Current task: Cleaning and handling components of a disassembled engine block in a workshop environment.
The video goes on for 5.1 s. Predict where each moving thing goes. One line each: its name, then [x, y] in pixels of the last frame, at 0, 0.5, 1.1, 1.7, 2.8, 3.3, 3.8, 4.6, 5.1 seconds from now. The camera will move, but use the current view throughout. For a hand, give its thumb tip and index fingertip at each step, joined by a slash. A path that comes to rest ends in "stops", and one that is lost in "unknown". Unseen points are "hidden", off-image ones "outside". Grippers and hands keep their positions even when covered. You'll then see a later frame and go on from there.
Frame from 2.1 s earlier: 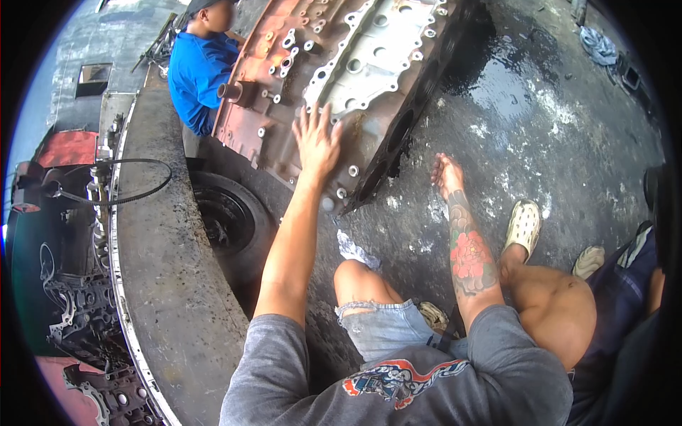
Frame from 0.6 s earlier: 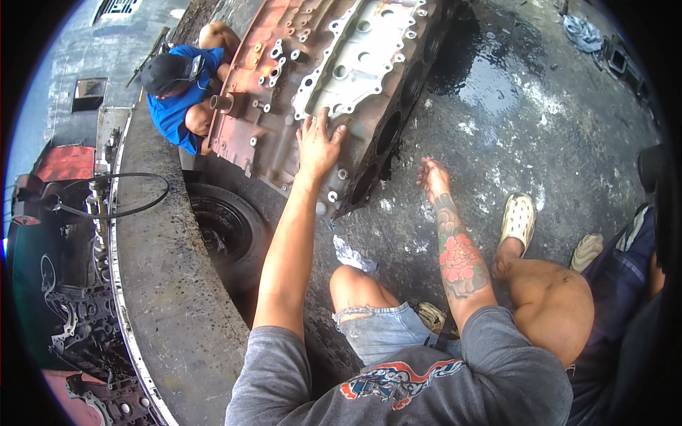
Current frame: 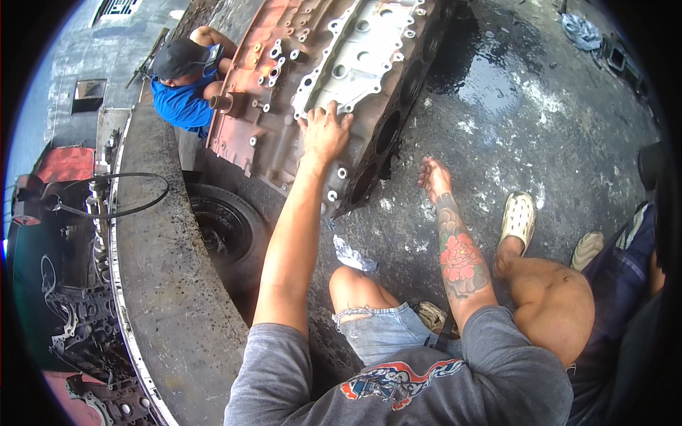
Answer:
black puller disc with cord: hidden hidden [404, 148] [399, 171] [429, 164] [450, 161] [466, 159] [463, 157] [456, 157]
left hand: [351, 119]/[332, 103] [355, 113]/[336, 104] [300, 168]/[281, 163] [300, 168]/[282, 165] [302, 167]/[287, 162] [302, 166]/[287, 161] [301, 166]/[288, 161] [302, 166]/[289, 160] [303, 166]/[295, 161]
right hand: [429, 160]/[422, 161] [427, 160]/[421, 162] [404, 156]/[416, 148] [408, 169]/[415, 164] [442, 175]/[454, 183] [472, 183]/[484, 192] [493, 187]/[508, 191] [492, 192]/[508, 197] [500, 189]/[508, 203]

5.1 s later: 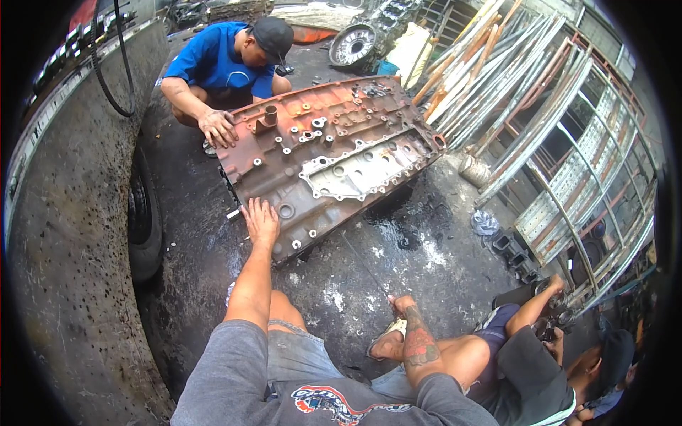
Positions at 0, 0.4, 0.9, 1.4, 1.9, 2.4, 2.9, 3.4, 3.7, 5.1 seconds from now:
black puller disc with cord: [365, 266] [365, 268] [365, 269] [358, 280] [354, 295] [352, 290] [356, 281] stops
right hand: [388, 296]/[392, 306] [386, 299]/[388, 309] [384, 301]/[387, 311] [373, 311]/[380, 321] [361, 323]/[368, 331] [362, 323]/[369, 329] [369, 318]/[378, 322] stops

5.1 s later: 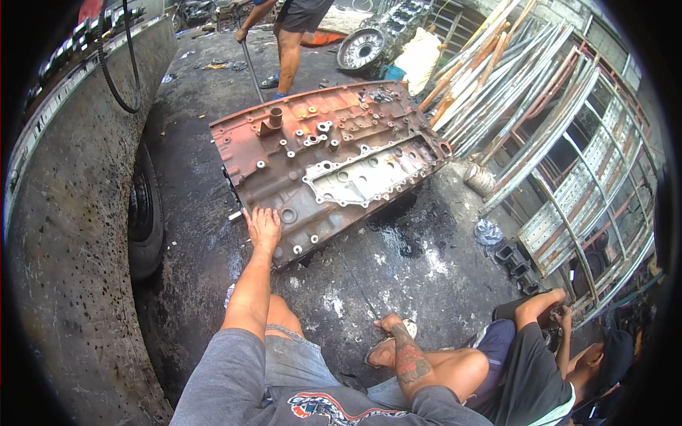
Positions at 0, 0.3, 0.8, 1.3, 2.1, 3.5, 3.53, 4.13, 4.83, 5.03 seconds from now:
dark metal cylinder liner: hidden hidden hidden hidden [345, 237] [352, 251] [352, 252] [362, 268] [356, 279] [357, 279]
black puller disc with cord: [358, 285] [358, 286] [358, 286] [359, 286] [376, 286] [393, 306] [394, 307] [420, 331] [421, 320] [426, 319]
right hand: [372, 323]/[380, 328] [372, 323]/[380, 328] [372, 323]/[379, 329] [374, 322]/[380, 329] [396, 321]/[403, 326] [418, 342]/[422, 347] [420, 343]/[423, 348] [446, 361]/[454, 366] [455, 337]/[456, 349] [464, 332]/[469, 340]

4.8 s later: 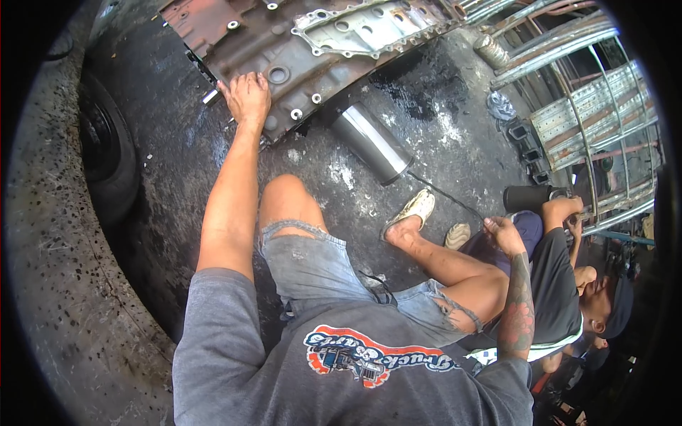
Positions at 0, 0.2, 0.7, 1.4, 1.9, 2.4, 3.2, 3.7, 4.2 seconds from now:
dark metal cylinder liner: [372, 144] [372, 144] [371, 144] [369, 143] [406, 142] [490, 136] [485, 160] [490, 155] [490, 155]
black puller disc with cord: [448, 195] [451, 194] [413, 186] [345, 108] [364, 125] [337, 183] [419, 111] outside outside
left hand: [261, 76]/[254, 77] [261, 76]/[254, 77] [255, 78]/[247, 80] [324, 125]/[309, 128] [333, 135]/[317, 138] [274, 198]/[276, 206] [360, 134]/[332, 140] outside/[179, 4] [191, 11]/[165, 15]
right hand: [485, 220]/[485, 234] [493, 215]/[497, 224] [427, 193]/[428, 196] [406, 156]/[393, 158] [436, 147]/[430, 149] [508, 130]/[501, 141] [489, 138]/[494, 147] [479, 144]/[485, 142] [457, 164]/[459, 160]

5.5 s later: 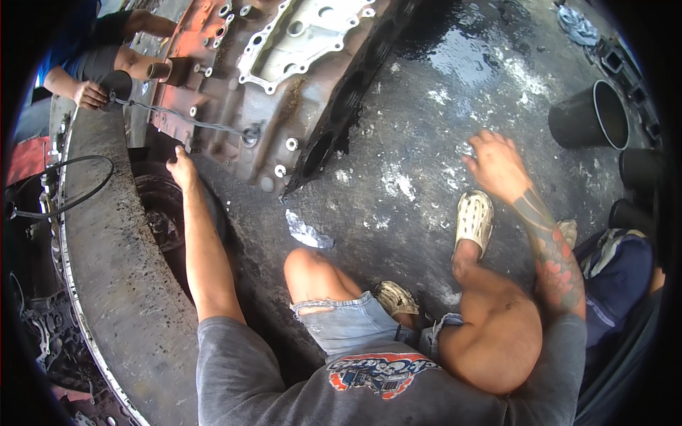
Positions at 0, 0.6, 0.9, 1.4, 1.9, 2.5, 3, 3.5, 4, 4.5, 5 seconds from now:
black puller disc with cord: [117, 87] [117, 87] [117, 87] [117, 87] [117, 87] hidden hidden hidden [325, 143] [292, 178] [208, 262]
left hand: [180, 145]/[170, 161] [208, 133]/[191, 159] [213, 131]/[196, 157] [215, 131]/[195, 159] [214, 131]/[194, 159] [213, 130]/[192, 160] [211, 132]/[191, 163] [210, 132]/[189, 163] [211, 131]/[191, 161] [213, 130]/[195, 159] [215, 131]/[199, 155]
right hand: [469, 159]/[476, 143] [362, 154]/[368, 154] [340, 164]/[341, 169] [324, 151]/[322, 152] [323, 148]/[319, 147] [316, 150]/[315, 147] [314, 151]/[315, 146] [314, 154]/[319, 148] [323, 161]/[336, 147] [357, 175]/[364, 172] [386, 197]/[392, 189]

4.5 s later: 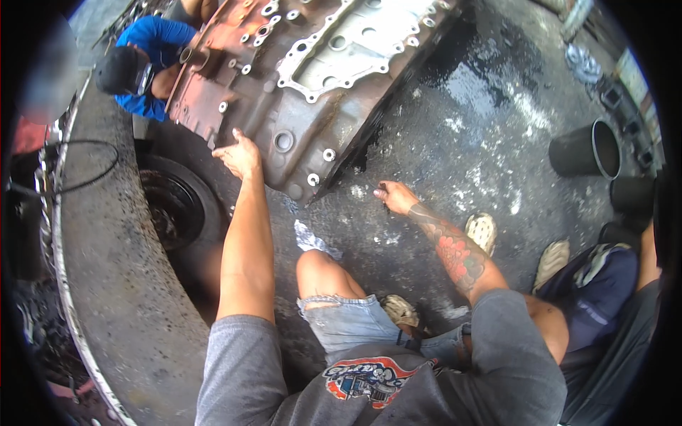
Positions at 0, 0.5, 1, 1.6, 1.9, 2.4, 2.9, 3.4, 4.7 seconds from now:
black puller disc with cord: [371, 186] [284, 260] [274, 286] [273, 302] [264, 311] [292, 298] [300, 294] [319, 286] [311, 296]
right hand: [374, 191]/[380, 189] [402, 214]/[406, 207] [427, 240]/[433, 232] [445, 255]/[454, 258] [450, 261]/[460, 266] [451, 262]/[460, 267] [448, 258]/[459, 263] [446, 258]/[456, 260] [443, 259]/[450, 265]

